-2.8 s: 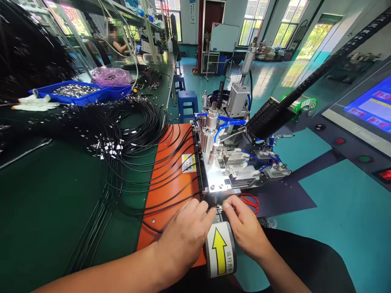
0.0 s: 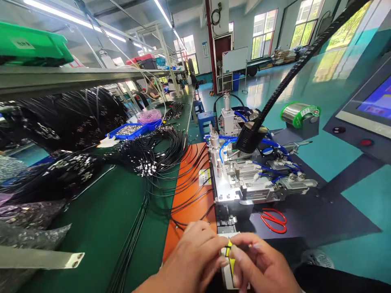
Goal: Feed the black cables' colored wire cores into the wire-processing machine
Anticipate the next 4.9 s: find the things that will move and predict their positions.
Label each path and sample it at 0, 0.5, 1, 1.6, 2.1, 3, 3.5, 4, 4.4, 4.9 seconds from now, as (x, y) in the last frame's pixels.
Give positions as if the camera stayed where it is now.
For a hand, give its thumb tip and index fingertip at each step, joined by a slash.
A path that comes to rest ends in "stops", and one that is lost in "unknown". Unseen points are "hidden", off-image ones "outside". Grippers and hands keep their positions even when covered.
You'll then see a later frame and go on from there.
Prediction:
black cable with colored cores: (180, 226) (183, 231) (181, 234) (181, 236) (181, 232) (181, 238) (181, 238) (179, 239) (182, 237) (182, 236)
left hand: (222, 260)/(230, 251) (232, 235)/(235, 241) (228, 229)/(225, 241) (227, 228)/(224, 239) (228, 227)/(225, 238) (232, 229)/(232, 237) stops

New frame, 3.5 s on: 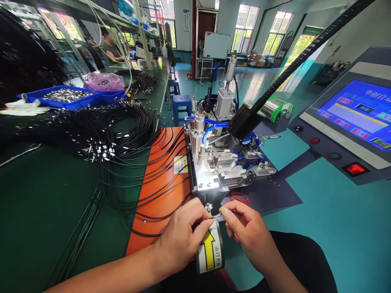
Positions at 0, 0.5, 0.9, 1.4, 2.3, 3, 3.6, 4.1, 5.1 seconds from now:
right hand: (223, 209)/(221, 219) (224, 207)/(225, 220) (221, 213)/(219, 217) (217, 216)/(215, 218) (218, 217)/(217, 220) (219, 216)/(218, 220) (215, 211)/(213, 217) (214, 211)/(211, 214) (216, 216)/(212, 217)

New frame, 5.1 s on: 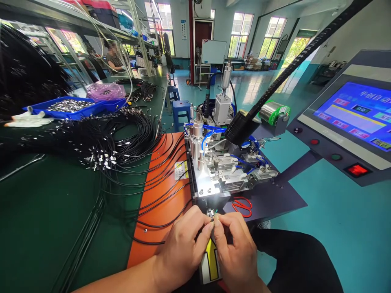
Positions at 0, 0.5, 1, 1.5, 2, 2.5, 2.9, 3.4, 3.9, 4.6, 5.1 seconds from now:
left hand: (210, 225)/(210, 235) (211, 228)/(213, 237) (211, 229)/(212, 240) (212, 227)/(215, 233) (211, 227)/(214, 234) (209, 225)/(214, 230) (204, 220)/(212, 223) (202, 218)/(211, 220) (203, 219)/(211, 218) (205, 219)/(211, 219) (199, 227)/(208, 222)
right hand: (218, 223)/(214, 224) (227, 228)/(222, 220) (220, 219)/(217, 230) (223, 213)/(227, 228) (221, 218)/(222, 228) (221, 213)/(223, 226) (219, 209)/(220, 220) (217, 207)/(217, 218) stops

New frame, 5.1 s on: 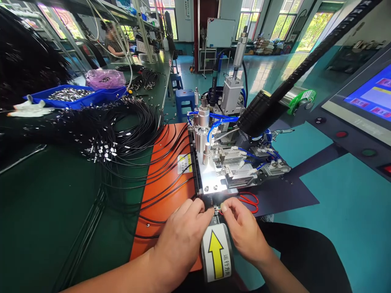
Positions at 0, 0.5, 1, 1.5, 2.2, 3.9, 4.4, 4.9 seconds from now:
black cable with colored cores: (153, 237) (152, 238) (152, 238) (153, 238) (152, 237) (160, 226) stops
small bunch of black cables: hidden hidden hidden hidden hidden (85, 255) (93, 218) (88, 255)
left hand: (203, 225)/(213, 219) (203, 227)/(211, 219) (202, 224)/(212, 219) (208, 221)/(214, 222) (206, 221)/(214, 219) (154, 197)/(160, 195) (82, 240)/(92, 239) (110, 231)/(112, 217)
right hand: (223, 205)/(222, 216) (222, 213)/(221, 225) (224, 209)/(226, 221) (222, 207)/(217, 213) (224, 204)/(223, 214) unknown

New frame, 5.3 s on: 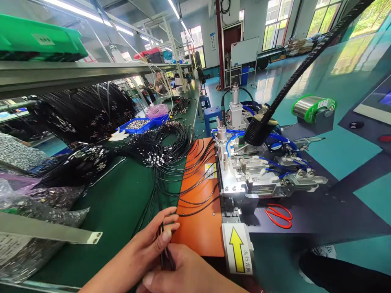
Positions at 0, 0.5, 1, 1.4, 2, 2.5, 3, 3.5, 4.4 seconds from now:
small bunch of black cables: (163, 240) (184, 217) (191, 206) (190, 208) stops
left hand: (165, 227)/(174, 210) (217, 237)/(231, 223) (229, 226)/(235, 219) (230, 226)/(237, 216) (232, 226)/(234, 231) (231, 224)/(233, 229) (235, 228)/(233, 233) (233, 227)/(233, 234) (232, 226)/(231, 235)
right hand: (141, 282)/(141, 279) (244, 229)/(227, 235) (268, 228)/(264, 221) (248, 226)/(248, 220) (257, 222)/(255, 216) (257, 226)/(249, 216) (249, 223)/(248, 231) (247, 223)/(247, 224) (246, 215)/(247, 223)

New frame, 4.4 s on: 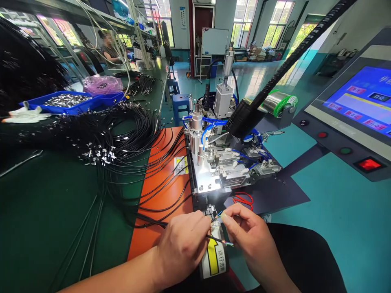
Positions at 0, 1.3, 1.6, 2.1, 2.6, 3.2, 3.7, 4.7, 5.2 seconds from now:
left hand: (206, 230)/(206, 241) (203, 225)/(212, 220) (200, 221)/(211, 217) (198, 220)/(209, 216) (197, 219)/(209, 217) (198, 219)/(209, 218) (197, 219)/(208, 219) stops
right hand: (221, 215)/(223, 223) (219, 204)/(222, 218) (217, 202)/(218, 214) (217, 203)/(217, 214) stops

